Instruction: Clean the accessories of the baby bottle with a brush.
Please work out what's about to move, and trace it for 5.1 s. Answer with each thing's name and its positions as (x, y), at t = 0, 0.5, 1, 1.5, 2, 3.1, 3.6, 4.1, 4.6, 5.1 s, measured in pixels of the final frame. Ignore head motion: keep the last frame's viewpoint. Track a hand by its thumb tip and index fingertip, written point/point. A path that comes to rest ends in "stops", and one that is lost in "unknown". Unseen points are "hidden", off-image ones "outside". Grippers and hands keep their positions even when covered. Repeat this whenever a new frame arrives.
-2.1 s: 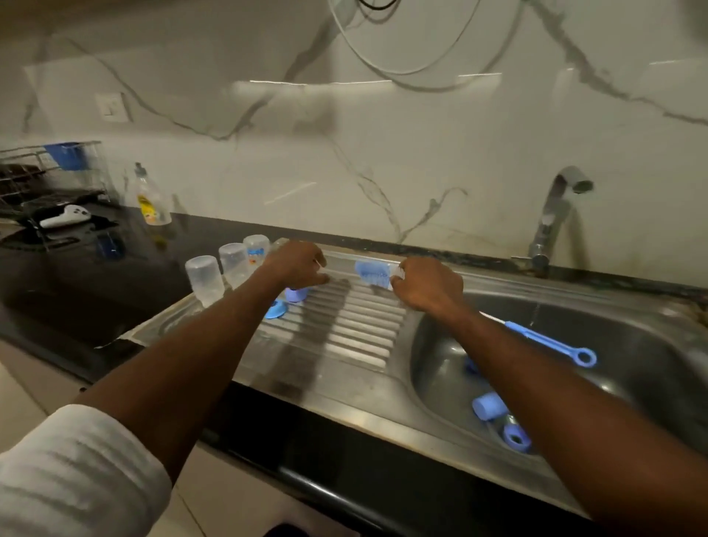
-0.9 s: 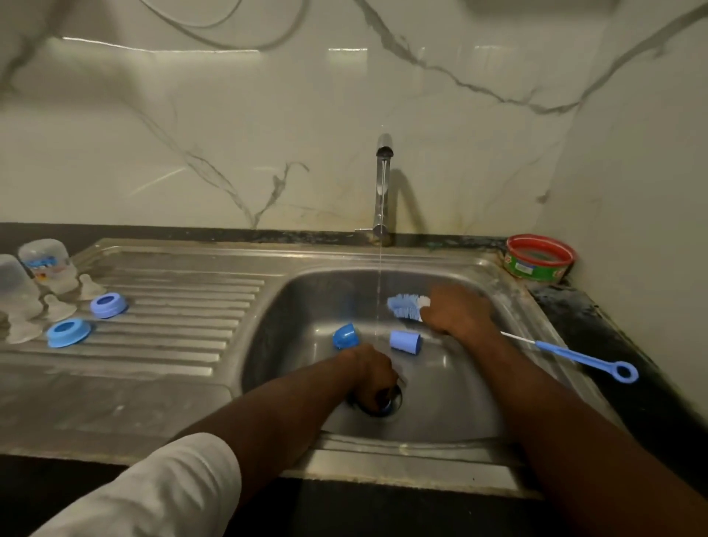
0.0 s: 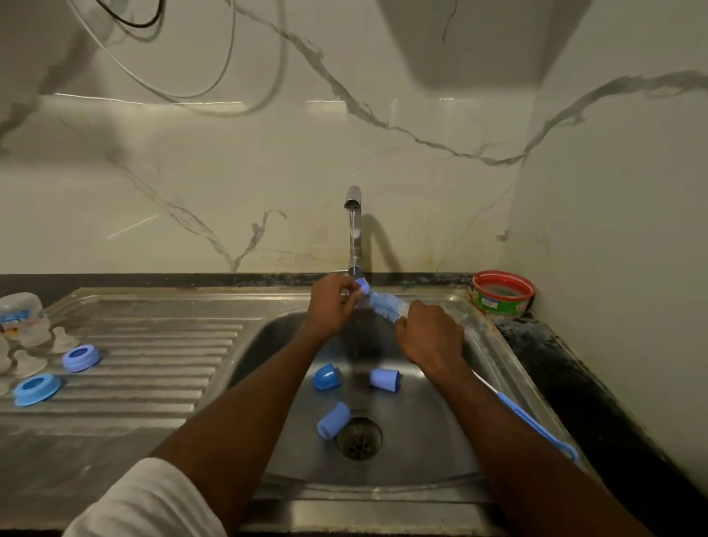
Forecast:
blue and white bottle brush: (389, 307) (367, 282) (368, 275) (368, 279) (370, 280) (365, 276) (353, 271) (361, 270) (371, 280) (367, 286)
left hand: (362, 292)/(360, 293) (359, 297)/(370, 295) (355, 286)/(365, 290) (352, 285)/(360, 290) (345, 281)/(351, 287) (370, 301)/(373, 297) (361, 293)/(375, 287) (351, 290)/(359, 283) (346, 286)/(356, 283) (356, 298)/(368, 295)
right hand: (402, 315)/(413, 312) (389, 299)/(390, 288) (384, 297)/(390, 285) (388, 299)/(391, 288) (387, 301)/(391, 291) (377, 304)/(383, 285) (372, 291)/(378, 279) (379, 286)/(386, 281) (391, 289)/(402, 289) (385, 296)/(391, 292)

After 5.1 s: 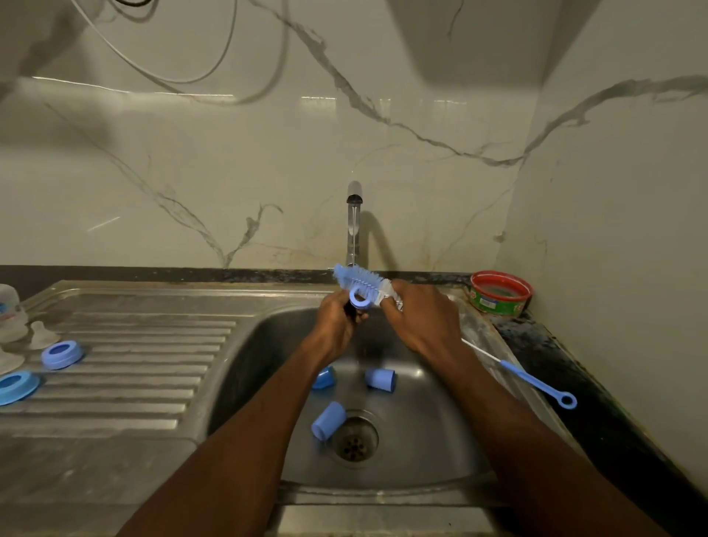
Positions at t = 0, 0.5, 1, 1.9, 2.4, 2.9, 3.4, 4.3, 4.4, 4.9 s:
blue and white bottle brush: (367, 283) (353, 280) (387, 276) (382, 297) (384, 305) (379, 297) (382, 308) (371, 308) (379, 295) (384, 298)
small periwinkle bottle collar ring: (361, 295) (360, 292) (360, 290) (345, 289) (351, 294) (350, 292) (353, 299) (348, 298) (353, 299) (355, 297)
left hand: (354, 296)/(368, 293) (349, 288)/(359, 288) (350, 287)/(362, 288) (337, 276)/(349, 281) (349, 283)/(360, 287) (343, 282)/(356, 285) (349, 289)/(357, 294) (343, 283)/(353, 293) (349, 287)/(358, 296) (348, 286)/(360, 295)
right hand: (386, 294)/(392, 290) (376, 296)/(379, 289) (408, 289)/(414, 284) (401, 303)/(409, 304) (411, 340)/(409, 297) (407, 310)/(405, 288) (397, 307)/(404, 302) (385, 307)/(393, 296) (395, 291)/(406, 287) (398, 300)/(411, 298)

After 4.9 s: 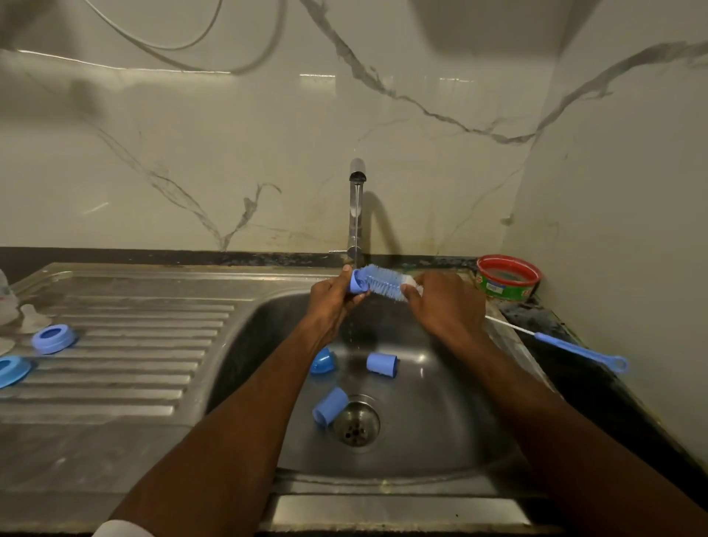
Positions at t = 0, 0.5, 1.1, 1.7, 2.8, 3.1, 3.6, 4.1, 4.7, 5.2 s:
blue and white bottle brush: (387, 282) (384, 296) (382, 286) (388, 322) (326, 303) (166, 278) (116, 282) (219, 277) (383, 333) (400, 317)
small periwinkle bottle collar ring: (357, 281) (358, 282) (353, 284) (351, 313) (281, 322) (111, 296) (74, 309) (81, 312) (90, 317) (90, 317)
translucent dark blue dome cap: (323, 361) (323, 361) (323, 361) (323, 361) (323, 361) (323, 361) (323, 361) (323, 361) (324, 364) (368, 309)
left hand: (349, 269)/(363, 279) (355, 270)/(361, 280) (346, 273)/(360, 283) (359, 313)/(354, 312) (293, 325)/(282, 316) (132, 300)/(117, 293) (93, 309)/(75, 302) (145, 271)/(131, 254) (327, 362)/(325, 338) (371, 328)/(368, 297)
right hand: (402, 284)/(416, 283) (397, 300)/(409, 295) (398, 287)/(412, 289) (410, 324)/(417, 317) (346, 310)/(357, 306) (180, 286)/(206, 287) (137, 287)/(160, 285) (236, 281)/(256, 274) (405, 332)/(412, 323) (425, 323)/(427, 315)

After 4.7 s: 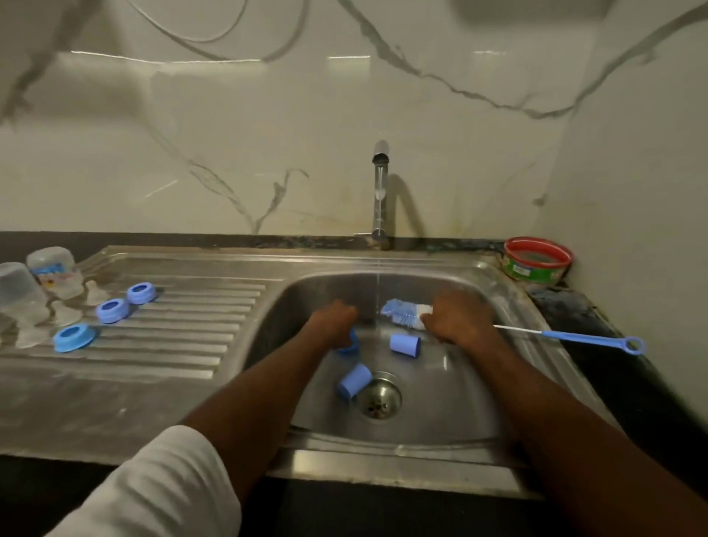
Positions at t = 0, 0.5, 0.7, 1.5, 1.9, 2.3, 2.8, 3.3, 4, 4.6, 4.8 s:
blue and white bottle brush: (405, 313) (422, 298) (425, 287) (406, 256) (396, 262) (394, 252) (378, 243) (374, 243) (388, 230) (391, 247) (392, 241)
translucent dark blue dome cap: (348, 342) (392, 290) (383, 269) (382, 279) (381, 273) (382, 264) (377, 257) (373, 262) (383, 260) (375, 261) (394, 265)
left hand: (351, 341)/(350, 318) (393, 308)/(392, 278) (397, 283)/(386, 259) (375, 270)/(379, 271) (379, 268)/(382, 270) (376, 265)/(382, 262) (374, 257)/(383, 253) (368, 260)/(383, 253) (374, 259)/(387, 255) (369, 257)/(374, 257) (391, 260)/(399, 259)
right hand: (427, 312)/(434, 304) (447, 304)/(450, 296) (446, 292)/(454, 286) (427, 272)/(438, 267) (425, 282)/(425, 266) (418, 272)/(420, 260) (413, 267)/(413, 248) (407, 259)/(408, 246) (413, 254)/(418, 242) (420, 269)/(423, 258) (414, 268)/(415, 251)

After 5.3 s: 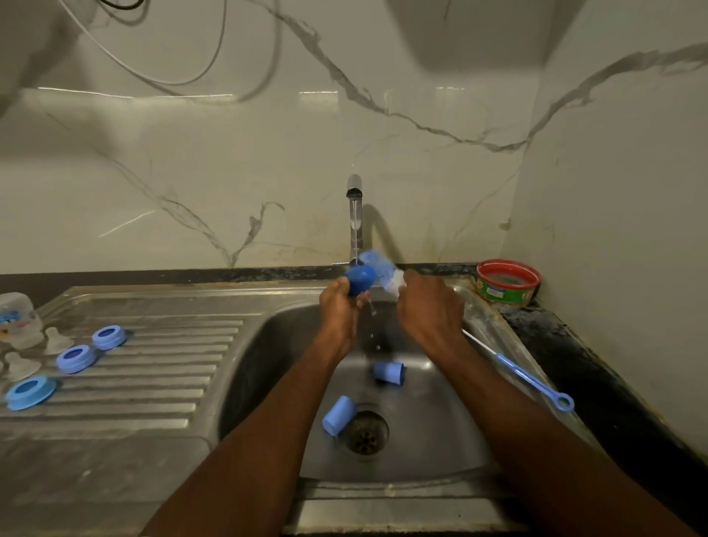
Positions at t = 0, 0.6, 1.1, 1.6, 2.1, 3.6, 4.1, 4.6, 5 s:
blue and white bottle brush: (383, 271) (367, 275) (362, 271) (381, 266) (412, 287) (372, 316) (375, 305) stops
translucent dark blue dome cap: (360, 279) (346, 281) (336, 270) (370, 287) (358, 304) (350, 309) (352, 308) (355, 306) (354, 302)
left hand: (347, 281)/(356, 276) (342, 289)/(353, 281) (327, 278)/(336, 276) (357, 282)/(366, 283) (366, 316)/(356, 299) (360, 325)/(357, 299) (364, 325)/(359, 301) (359, 318)/(362, 289) (362, 316)/(361, 286)
right hand: (405, 291)/(407, 281) (388, 296)/(389, 285) (382, 298)/(387, 284) (410, 291)/(410, 270) (438, 303)/(438, 292) (392, 315)/(394, 305) (399, 305)/(403, 295) (400, 306)/(407, 297) (398, 309)/(407, 300)

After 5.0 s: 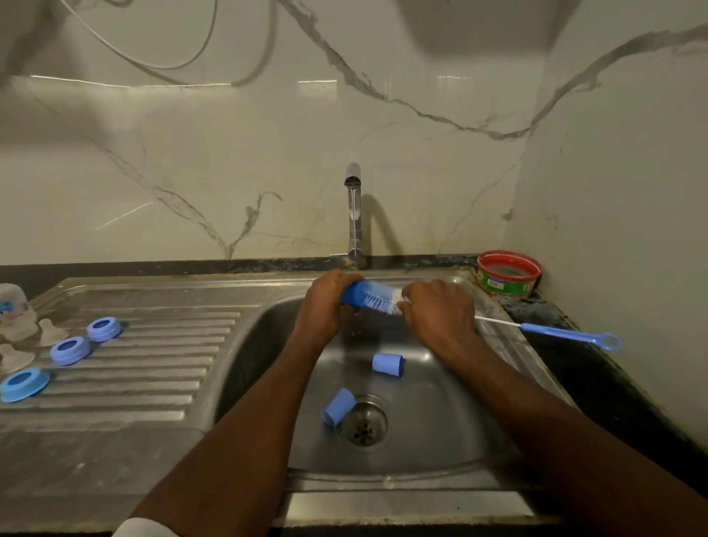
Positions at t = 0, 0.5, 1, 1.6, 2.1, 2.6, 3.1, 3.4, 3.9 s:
blue and white bottle brush: (379, 298) (372, 309) (359, 306) (374, 292) (365, 300) (361, 297) (372, 298) (377, 295) (377, 304)
left hand: (361, 308)/(360, 277) (357, 314)/(357, 286) (347, 311)/(346, 284) (372, 316)/(363, 285) (366, 315)/(355, 283) (357, 310)/(348, 270) (354, 309)/(353, 280) (361, 315)/(357, 283) (363, 310)/(362, 277)
right hand: (397, 301)/(406, 291) (389, 308)/(397, 301) (375, 302)/(384, 299) (394, 291)/(401, 287) (383, 305)/(385, 291) (383, 298)/(385, 291) (390, 298)/(399, 289) (397, 295)/(406, 289) (391, 305)/(405, 300)

